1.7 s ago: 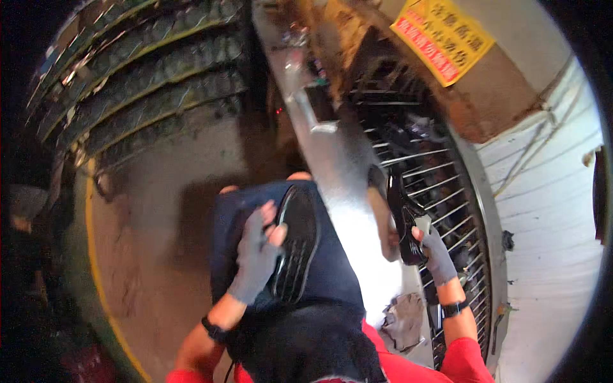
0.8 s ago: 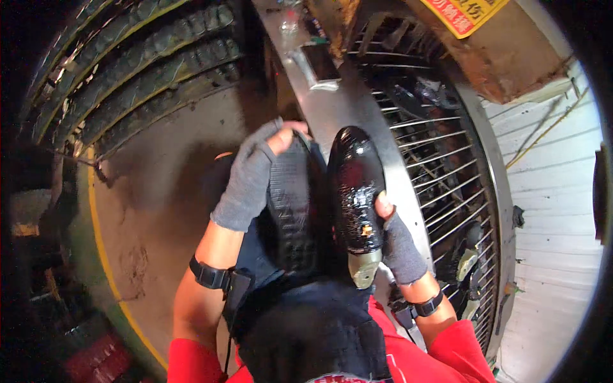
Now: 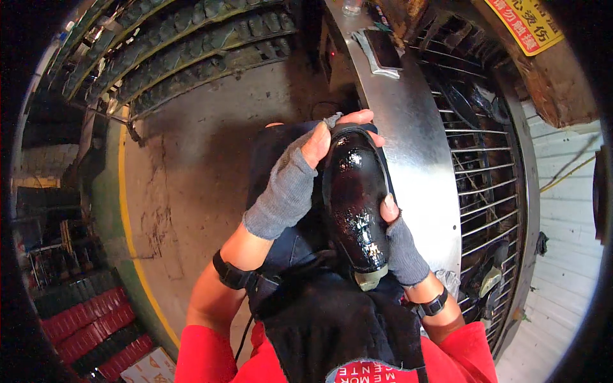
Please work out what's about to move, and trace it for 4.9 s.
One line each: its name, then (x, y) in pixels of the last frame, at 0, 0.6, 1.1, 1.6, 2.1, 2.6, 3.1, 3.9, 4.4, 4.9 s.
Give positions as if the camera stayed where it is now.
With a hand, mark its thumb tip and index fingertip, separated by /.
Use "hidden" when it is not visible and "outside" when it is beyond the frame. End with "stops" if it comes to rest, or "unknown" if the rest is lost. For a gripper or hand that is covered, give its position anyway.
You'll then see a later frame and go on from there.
glossy black shoe upper on a last: (357, 203) (360, 204) (361, 202) (343, 222) (355, 225) (388, 211) (369, 267) (364, 276) (357, 178) (329, 215)
black rubber shoe sole: (329, 191) (331, 190) (325, 184) (298, 189) (353, 178) (349, 196) (333, 250) (333, 267) (390, 182) (360, 185)
left hand: (319, 119)/(366, 111) (318, 121)/(357, 109) (370, 211)/(371, 125) (350, 241)/(339, 153) (284, 259)/(304, 141) (348, 193)/(353, 168) (354, 288)/(344, 216) (351, 200)/(358, 222) (323, 136)/(353, 135) (282, 190)/(339, 172)
right hand: (387, 193)/(349, 197) (392, 194)/(351, 200) (391, 199)/(352, 205) (370, 218)/(342, 228) (435, 197)/(407, 192) (368, 248)/(376, 192) (352, 296)/(361, 226) (342, 302)/(363, 246) (304, 337)/(312, 276) (340, 235)/(371, 173)

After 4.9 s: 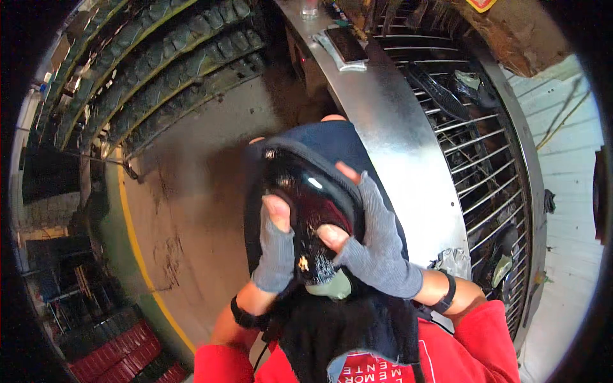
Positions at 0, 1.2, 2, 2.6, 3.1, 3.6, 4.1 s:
glossy black shoe upper on a last: (311, 215) (346, 220) (325, 152) (494, 214) (490, 217) (495, 218) (488, 219)
black rubber shoe sole: (340, 182) (327, 249) (299, 145) (486, 212) (481, 215) stops
left hand: (261, 200)/(318, 173) (300, 151)/(318, 135) (305, 173)/(310, 163) (327, 197)/(330, 195) (321, 196)/(326, 196) stops
right hand: (324, 233)/(346, 168) (367, 242)/(353, 220) (332, 160)/(320, 159) (486, 223)/(500, 217) (493, 205)/(502, 221) (525, 171)/(513, 185) (501, 215)/(497, 217)

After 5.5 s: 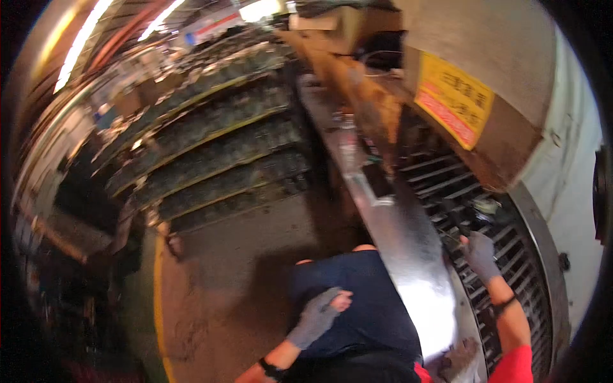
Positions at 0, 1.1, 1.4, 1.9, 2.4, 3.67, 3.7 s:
glossy black shoe upper on a last: (486, 211) (480, 237) (481, 240) (381, 298) (385, 302) (360, 305) (359, 305)
black rubber shoe sole: (458, 228) (357, 299) (361, 302) (355, 330) (351, 323) (342, 301) (342, 301)
left hand: (346, 301)/(351, 295) (356, 310)/(358, 308) (357, 309)/(359, 305) (365, 276)/(350, 248) (358, 265)/(359, 254) (326, 258)/(357, 245) (326, 259)/(357, 246)
right hand: (461, 242)/(466, 246) (483, 272)/(475, 260) (480, 263)/(491, 254) (410, 328)/(409, 292) (403, 301)/(379, 310) (387, 297)/(363, 304) (387, 297)/(363, 304)

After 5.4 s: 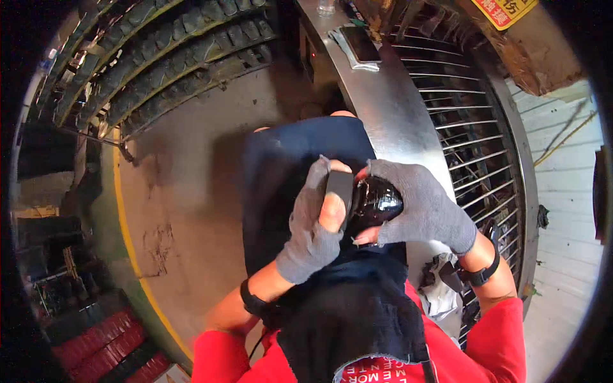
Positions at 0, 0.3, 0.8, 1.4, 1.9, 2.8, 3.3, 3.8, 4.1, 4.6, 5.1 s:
glossy black shoe upper on a last: (377, 201) (366, 225) (377, 274) (369, 261) (334, 176) (335, 227) (364, 218) (362, 214) (341, 167) (318, 162) (488, 224)
black rubber shoe sole: (339, 193) (337, 211) (345, 269) (333, 256) (375, 179) (334, 168) (328, 234) (327, 252) (305, 187) (303, 153) (482, 220)
left hand: (339, 199)/(341, 170) (354, 228)/(337, 184) (346, 213)/(354, 238) (344, 192)/(357, 206) (301, 141)/(333, 150) (320, 217)/(315, 175) (347, 94)/(381, 152) (317, 169)/(291, 132) (306, 128)/(296, 102) (290, 162)/(304, 148) (317, 191)/(326, 188)
right hand: (364, 242)/(367, 189) (355, 263)/(361, 197) (367, 310)/(374, 237) (347, 297)/(358, 230) (313, 342)/(313, 287) (339, 237)/(343, 147) (366, 187)/(325, 196) (357, 247)/(350, 227) (346, 171)/(338, 171) (338, 156)/(334, 164) (487, 234)/(496, 220)

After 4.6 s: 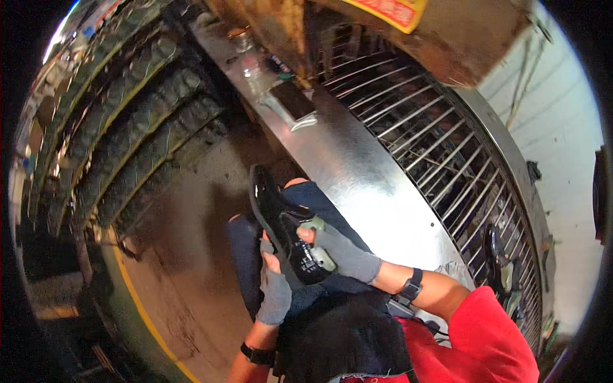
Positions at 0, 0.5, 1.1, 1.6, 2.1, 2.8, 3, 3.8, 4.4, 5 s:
glossy black shoe upper on a last: (295, 228) (483, 211) (466, 229) (466, 229) (466, 229) hidden hidden hidden hidden hidden
black rubber shoe sole: (273, 235) (473, 216) (473, 218) hidden hidden hidden hidden hidden hidden hidden
clear glass water bottle: (252, 69) (252, 69) (252, 69) (252, 69) (252, 69) (252, 69) (252, 69) (116, 98) hidden hidden
metal bottle lid: (239, 35) (239, 35) (239, 35) (239, 35) (239, 35) (239, 35) (239, 35) (146, 172) (125, 240) (150, 268)
left hand: (262, 251)/(274, 228) (298, 263)/(307, 256) (329, 258)/(314, 282) (280, 259)/(281, 272) (335, 240)/(315, 273) (221, 258)/(247, 261) (206, 253)/(228, 253) (95, 235)/(98, 194) (81, 242)/(88, 235) (118, 255)/(122, 252)
right hand: (303, 231)/(303, 237) (484, 226)/(488, 208) (380, 222)/(366, 209) (396, 212)/(385, 194) (379, 213)/(372, 197) (267, 122)/(278, 93) (257, 71)/(282, 51) (165, 219)/(165, 218) unknown

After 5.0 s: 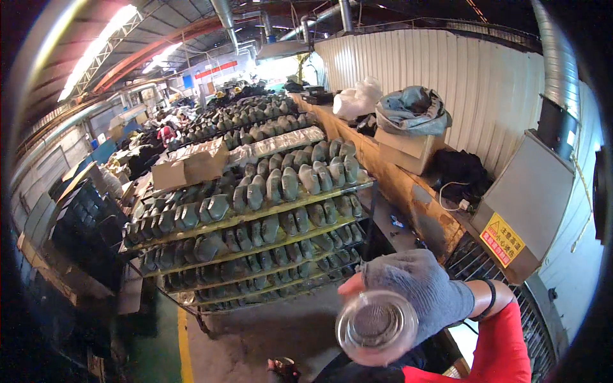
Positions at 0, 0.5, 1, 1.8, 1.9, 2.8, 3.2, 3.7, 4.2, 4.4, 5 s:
clear glass water bottle: (376, 327) (396, 308) (379, 288) (381, 356) (381, 352) (354, 314) (352, 305) (356, 307) (329, 316) (323, 327) (385, 261)
metal bottle lid: (284, 366) (293, 355) (296, 354) (291, 359) (290, 360) (289, 355) (289, 353) (291, 350) (293, 329) (319, 329) (400, 253)
left hand: (280, 353)/(290, 352) (303, 354)/(305, 352) (297, 351)/(301, 352) (282, 356)/(292, 354) (278, 357)/(289, 356) (278, 354)/(288, 351) (277, 351)/(288, 349) (278, 353)/(288, 349) (284, 327)/(267, 295) (324, 335)/(306, 297) (273, 369)/(266, 367)
right hand: (372, 361)/(355, 292) (397, 315)/(391, 300) (383, 313)/(374, 308) (376, 379)/(352, 312) (371, 362)/(357, 309) (363, 337)/(348, 334) (362, 349)/(343, 342) (365, 348)/(348, 326) (331, 339)/(332, 312) (324, 343)/(322, 319) (382, 260)/(386, 251)

